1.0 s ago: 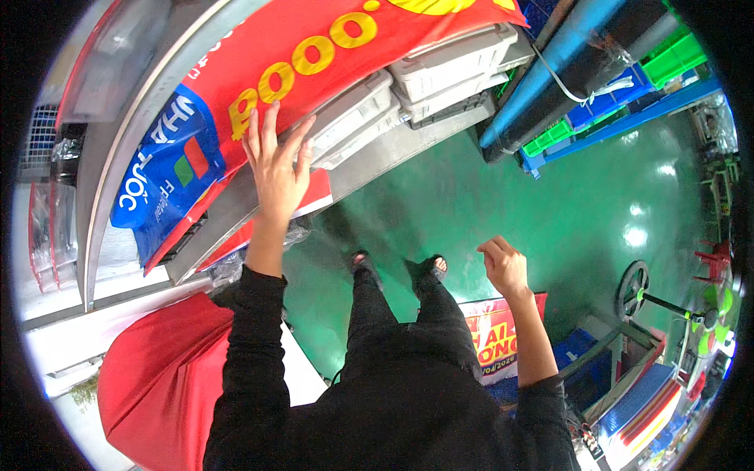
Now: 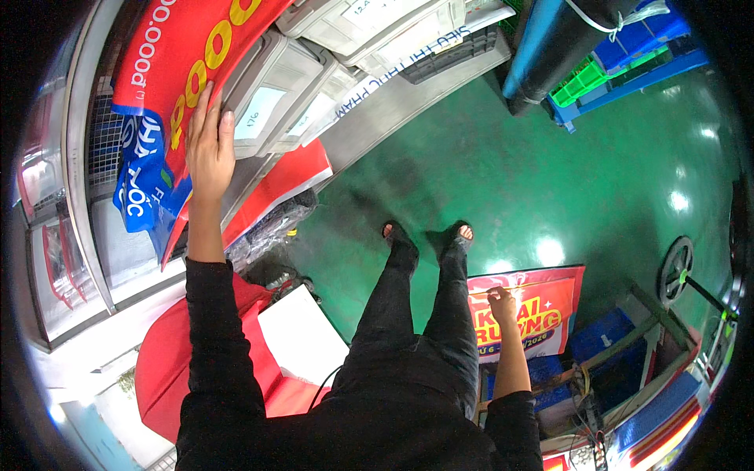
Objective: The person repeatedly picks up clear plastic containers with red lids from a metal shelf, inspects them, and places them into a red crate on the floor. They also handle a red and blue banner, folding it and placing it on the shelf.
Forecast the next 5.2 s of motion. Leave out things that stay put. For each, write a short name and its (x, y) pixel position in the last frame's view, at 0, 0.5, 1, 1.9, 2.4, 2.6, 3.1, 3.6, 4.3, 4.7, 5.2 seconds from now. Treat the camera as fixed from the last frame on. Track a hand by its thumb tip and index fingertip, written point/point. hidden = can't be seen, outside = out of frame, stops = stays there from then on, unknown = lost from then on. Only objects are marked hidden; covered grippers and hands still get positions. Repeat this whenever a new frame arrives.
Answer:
red and blue 30.000đ banner: (194, 45) (194, 45) (194, 45) (194, 45) (175, 48) (161, 42) outside outside (276, 97) (283, 103) (344, 173)
left hand: (226, 113)/(221, 90) (215, 107)/(223, 83) (223, 111)/(227, 82) (214, 95)/(223, 64) (213, 93)/(210, 63) (185, 98)/(188, 63) (166, 130)/(154, 132) (184, 138)/(192, 132) (222, 254)/(225, 239) (206, 234)/(223, 214) (253, 345)/(249, 326)
right hand: (491, 296)/(489, 292) (493, 298)/(492, 295) (481, 303)/(480, 300) (422, 339)/(422, 336) (447, 337)/(447, 334) (469, 336)/(468, 334) (543, 94)/(537, 98) outside (613, 39)/(592, 23) (622, 56)/(599, 43) (591, 187)/(576, 182)

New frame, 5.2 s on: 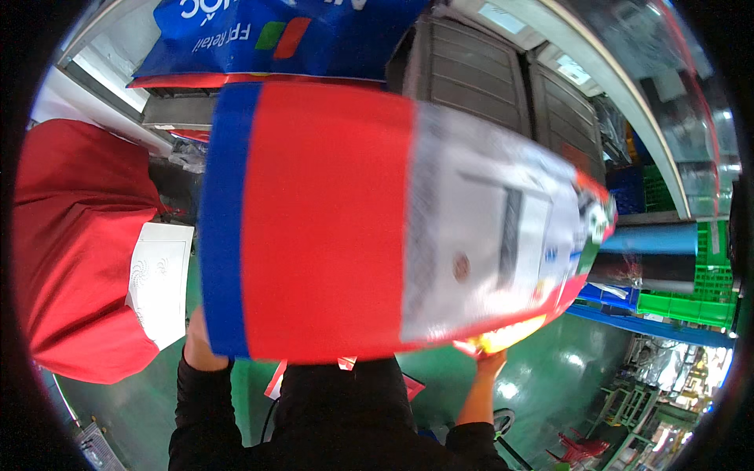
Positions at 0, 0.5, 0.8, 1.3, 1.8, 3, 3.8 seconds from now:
red and blue 30.000đ banner: (395, 224) (348, 328) (333, 326) (392, 376) (418, 426) (533, 343) hidden
left hand: (254, 324)/(267, 299) (375, 364)/(390, 355) (373, 387)/(391, 372) (320, 390)/(355, 388) (323, 440)/(335, 439) (499, 156)/(520, 129) (510, 166)/(529, 136)
right hand: (505, 344)/(497, 335) (421, 364)/(435, 358) (389, 369)/(425, 341) (409, 420)/(403, 418) (403, 449)/(415, 443) (512, 188)/(496, 185) (514, 191)/(485, 184)

